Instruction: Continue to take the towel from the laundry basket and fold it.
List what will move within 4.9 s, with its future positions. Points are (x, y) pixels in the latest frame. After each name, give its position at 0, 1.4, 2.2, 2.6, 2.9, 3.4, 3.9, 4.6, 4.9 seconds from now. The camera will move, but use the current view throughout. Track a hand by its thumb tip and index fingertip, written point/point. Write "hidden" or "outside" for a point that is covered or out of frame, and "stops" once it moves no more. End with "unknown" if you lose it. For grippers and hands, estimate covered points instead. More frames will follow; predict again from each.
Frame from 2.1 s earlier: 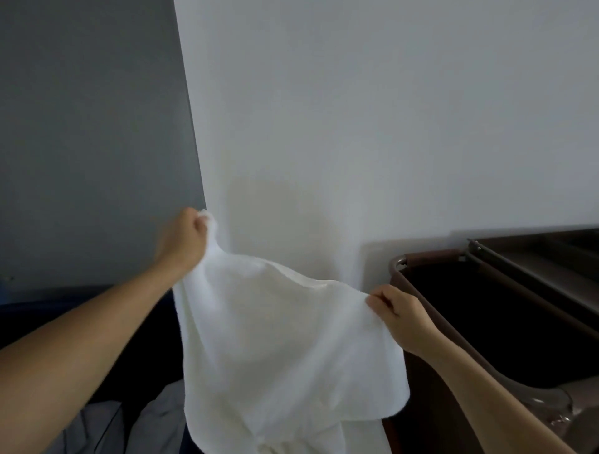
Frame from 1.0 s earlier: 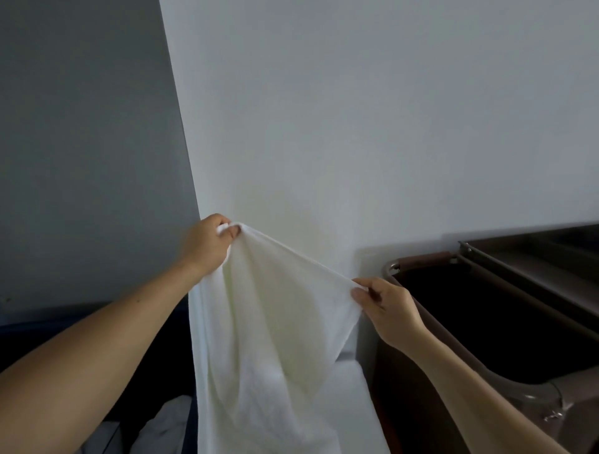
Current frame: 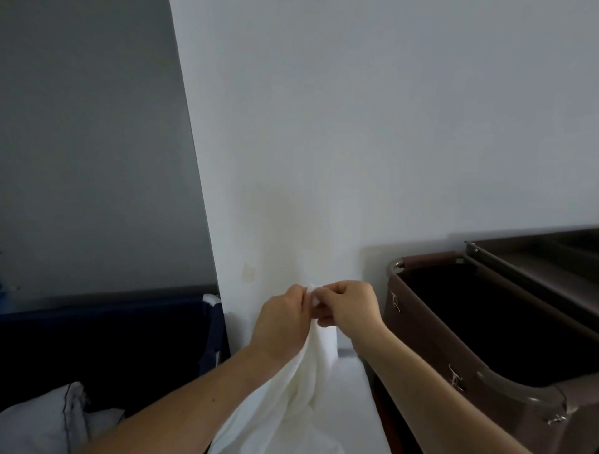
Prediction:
white towel: (290, 398) (244, 334) (240, 352) (257, 262) (275, 224) (299, 229) (278, 247) (291, 248) (289, 259)
left hand: (308, 287)/(305, 299) (187, 195)/(200, 200) (190, 222)/(198, 232) (147, 125)/(157, 136) (155, 95)/(166, 113) (168, 113)/(181, 122) (172, 122)/(178, 134) (165, 120)/(176, 131) (180, 133)/(186, 160)
right hand: (320, 297)/(314, 307) (322, 327)/(324, 319) (318, 354)/(319, 351) (361, 150)/(367, 159) (392, 37)/(394, 49) (400, 24)/(398, 38) (384, 84)/(402, 118) (382, 102)/(396, 86) (392, 138)/(396, 157)

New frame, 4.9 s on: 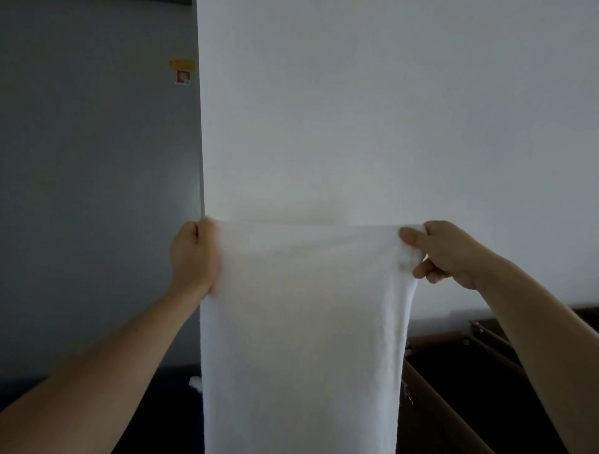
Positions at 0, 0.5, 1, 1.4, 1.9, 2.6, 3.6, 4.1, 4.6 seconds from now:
white towel: (304, 351) (304, 360) (303, 331) (307, 299) outside outside outside outside outside
left hand: (205, 221)/(206, 245) (212, 240)/(213, 248) (228, 190)/(225, 196) (212, 187)/(207, 194) outside outside outside outside outside
right hand: (400, 231)/(405, 247) (395, 264)/(398, 264) (387, 204)/(389, 206) (405, 203)/(408, 202) outside outside outside outside outside

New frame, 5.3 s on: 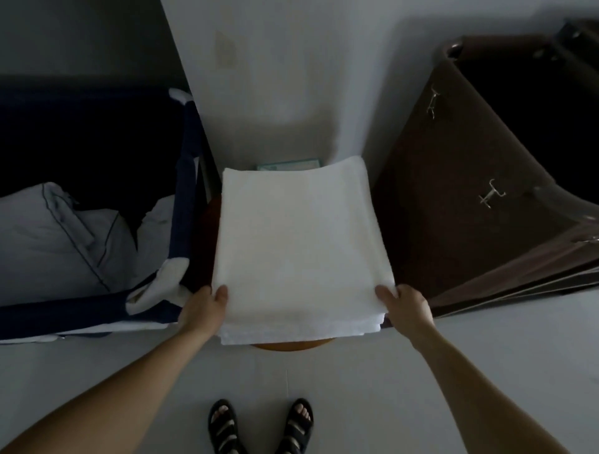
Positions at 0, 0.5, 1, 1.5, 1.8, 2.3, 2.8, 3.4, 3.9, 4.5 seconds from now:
white towel: (155, 239) (155, 239) (155, 239) (155, 239) (155, 239) (155, 239) (138, 221) outside outside hidden
left hand: (223, 285)/(216, 302) (272, 272)/(256, 242) (265, 265)/(251, 236) (114, 207)/(97, 187) (101, 209)/(89, 196) (137, 218)/(132, 209) (136, 227)/(130, 214) (80, 147)/(73, 110) outside unknown
right hand: (380, 288)/(388, 302) (330, 269)/(342, 239) (317, 261)/(331, 232) (141, 195)/(151, 162) (121, 206)/(134, 183) (169, 221)/(180, 199) (161, 224)/(166, 214) (61, 103)/(36, 73) (70, 49)/outside outside

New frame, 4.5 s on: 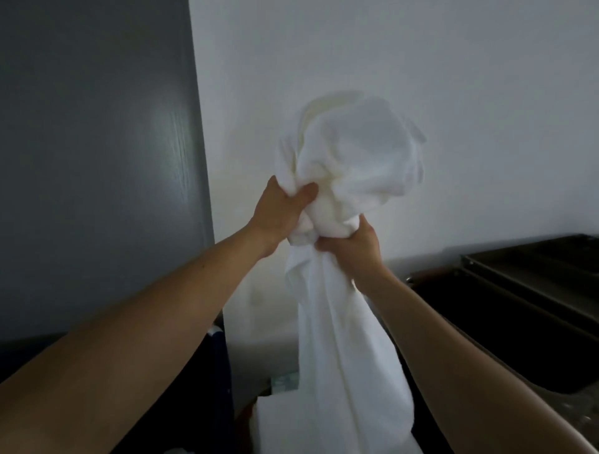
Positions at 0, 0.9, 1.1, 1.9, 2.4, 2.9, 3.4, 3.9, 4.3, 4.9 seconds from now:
white towel: (342, 262) (391, 415) (384, 409) (372, 412) (387, 397) (381, 398) (389, 391) (367, 347) (348, 347) (326, 351)
left hand: (320, 188)/(318, 178) (351, 325)/(344, 337) (345, 344)/(337, 310) (324, 311)/(334, 327) (336, 299)/(351, 298) (332, 323)/(348, 327) (334, 270)/(329, 280) (295, 189)/(294, 201) (295, 174)/(298, 181) (254, 175)/(255, 185)
right hand: (317, 250)/(331, 223) (357, 338)/(346, 321) (355, 314)/(354, 326) (342, 326)/(345, 319) (341, 290)/(341, 286) (335, 302)/(334, 304) (345, 289)/(355, 273) (341, 279)/(355, 274) (342, 298)/(353, 306) (334, 339)/(343, 346)

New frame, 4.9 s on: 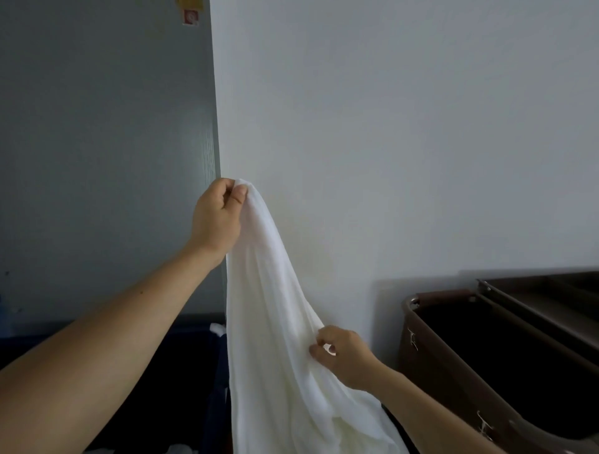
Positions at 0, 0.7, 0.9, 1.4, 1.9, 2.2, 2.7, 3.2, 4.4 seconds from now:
white towel: (281, 346) (315, 329) (298, 342) (295, 358) (306, 401) (306, 388) (296, 360) (293, 375) (303, 374)
left hand: (238, 185)/(240, 194) (181, 198)/(183, 205) (180, 214)/(181, 220) (193, 239)/(193, 253) (328, 306)/(314, 314) (310, 277)/(299, 292) (246, 232)/(234, 248) (244, 245)/(234, 260) (239, 261)/(228, 277)
right hand: (311, 345)/(318, 352) (367, 250)/(370, 254) (371, 250)/(372, 257) (372, 275)/(372, 263) (326, 296)/(328, 292) (339, 310)/(336, 308) (398, 326)/(403, 336) (400, 342)/(391, 346) (432, 329)/(433, 327)

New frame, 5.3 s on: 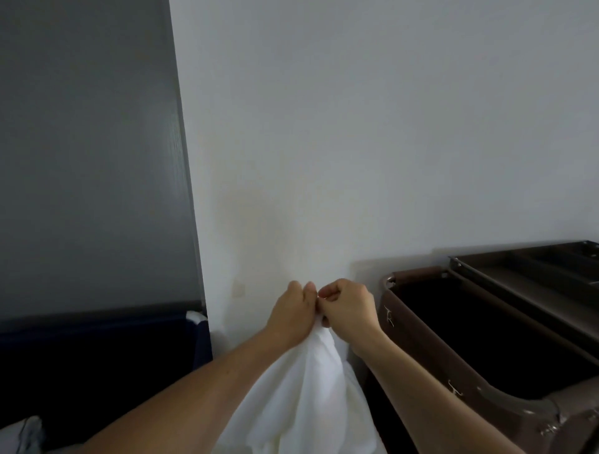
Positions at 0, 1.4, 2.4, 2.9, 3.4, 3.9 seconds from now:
white towel: (304, 398) (288, 410) (279, 350) (287, 365) (278, 372) (278, 381)
left hand: (308, 281)/(305, 299) (303, 305)/(285, 316) (242, 189)/(250, 189) (216, 242)/(223, 242) (212, 247)/(220, 242) (207, 252)/(214, 246)
right hand: (318, 300)/(319, 297) (323, 304)/(302, 278) (328, 367)/(332, 357) (376, 337)/(392, 336) (355, 350)/(339, 335) (357, 355)/(355, 341)

